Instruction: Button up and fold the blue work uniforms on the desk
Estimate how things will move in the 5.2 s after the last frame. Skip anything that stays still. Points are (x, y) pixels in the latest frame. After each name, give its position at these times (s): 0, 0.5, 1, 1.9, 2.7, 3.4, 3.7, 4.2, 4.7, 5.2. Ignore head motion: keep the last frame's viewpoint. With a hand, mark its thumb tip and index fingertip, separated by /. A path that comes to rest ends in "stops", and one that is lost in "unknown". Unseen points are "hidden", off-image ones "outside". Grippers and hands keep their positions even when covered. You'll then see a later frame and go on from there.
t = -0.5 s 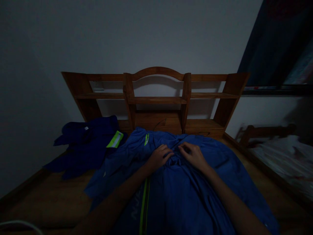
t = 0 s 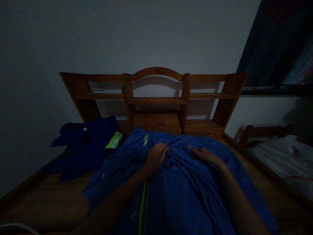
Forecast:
left hand: (168, 149)/(168, 150) (163, 145)/(164, 144) (169, 151)/(175, 143) (173, 157)/(177, 153) (174, 157)/(175, 154) (173, 158)/(175, 157) (174, 159)/(175, 159) (175, 160)/(175, 158) (175, 159)/(175, 158) (175, 158)/(176, 155)
right hand: (191, 148)/(195, 159) (190, 155)/(189, 139) (188, 149)/(189, 148) (182, 157)/(179, 154) (178, 157)/(178, 157) (180, 154)/(177, 155) (180, 155)/(176, 157) (179, 156)/(174, 157) (178, 158)/(179, 164) (178, 158)/(176, 160)

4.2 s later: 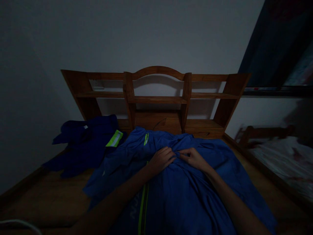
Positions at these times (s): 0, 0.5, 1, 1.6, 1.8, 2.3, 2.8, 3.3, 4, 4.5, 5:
right hand: (180, 155)/(174, 156) (179, 158)/(179, 163) (179, 157)/(177, 160) (178, 158)/(178, 159) (178, 157)/(178, 158) (179, 156)/(177, 157) (180, 153)/(179, 158) (180, 154)/(178, 156) (180, 154)/(177, 155) (180, 154)/(176, 156) (179, 156)/(177, 158)

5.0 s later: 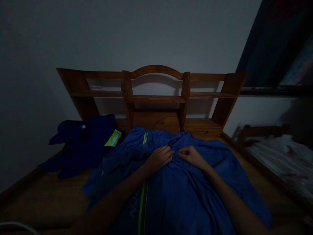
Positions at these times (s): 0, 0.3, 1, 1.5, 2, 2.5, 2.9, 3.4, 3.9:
left hand: (172, 157)/(175, 153) (171, 152)/(173, 149) (164, 148)/(166, 144) (164, 148)/(167, 144) (167, 148)/(168, 145) (167, 149)/(168, 146) (167, 149)/(168, 146) (170, 151)/(171, 145) (170, 151)/(160, 135)
right hand: (178, 155)/(176, 157) (177, 155)/(176, 157) (181, 153)/(177, 152) (181, 152)/(177, 151) (178, 151)/(177, 152) (179, 151)/(176, 150) (180, 151)/(176, 150) (180, 148)/(182, 151) (209, 136)/(208, 135)

